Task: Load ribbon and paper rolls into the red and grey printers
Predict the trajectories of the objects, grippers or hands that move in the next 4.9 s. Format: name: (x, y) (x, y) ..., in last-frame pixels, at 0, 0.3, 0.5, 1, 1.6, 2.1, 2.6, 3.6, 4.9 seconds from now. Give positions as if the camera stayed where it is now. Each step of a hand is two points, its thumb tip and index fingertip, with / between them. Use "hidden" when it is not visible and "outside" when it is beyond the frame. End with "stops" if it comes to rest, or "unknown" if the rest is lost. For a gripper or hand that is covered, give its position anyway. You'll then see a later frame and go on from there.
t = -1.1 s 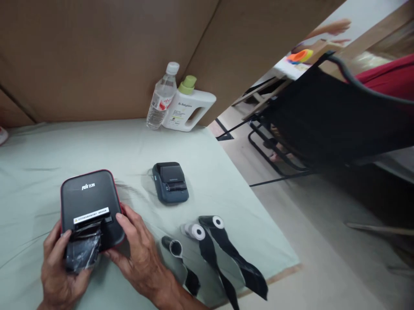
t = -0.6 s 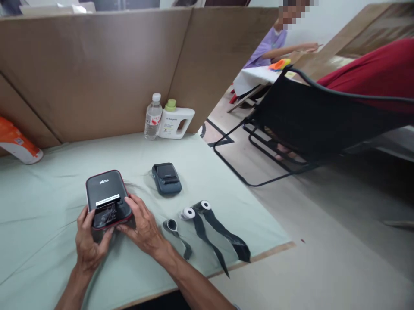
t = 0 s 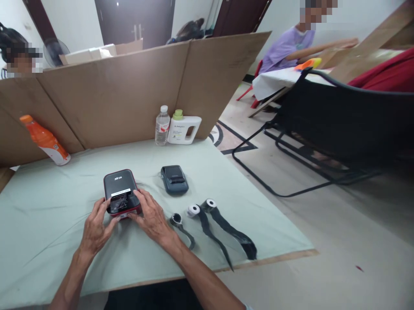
red and black label printer: (122, 193) (122, 193) (120, 192) (121, 193) (121, 194) (122, 196) (123, 196) (124, 195) (73, 203)
left hand: (116, 215)/(112, 199) (116, 214)/(111, 198) (117, 213)/(111, 198) (120, 214)/(112, 198) (109, 214)/(106, 194) (112, 218)/(104, 194) (123, 208)/(110, 193) (125, 211)/(109, 193) (72, 216)/(63, 203)
right hand: (130, 213)/(131, 190) (128, 214)/(130, 191) (128, 212)/(129, 190) (127, 211)/(127, 188) (128, 218)/(118, 214) (129, 217)/(138, 192) (129, 218)/(136, 193) (129, 218)/(137, 193) (78, 236)/(90, 196)

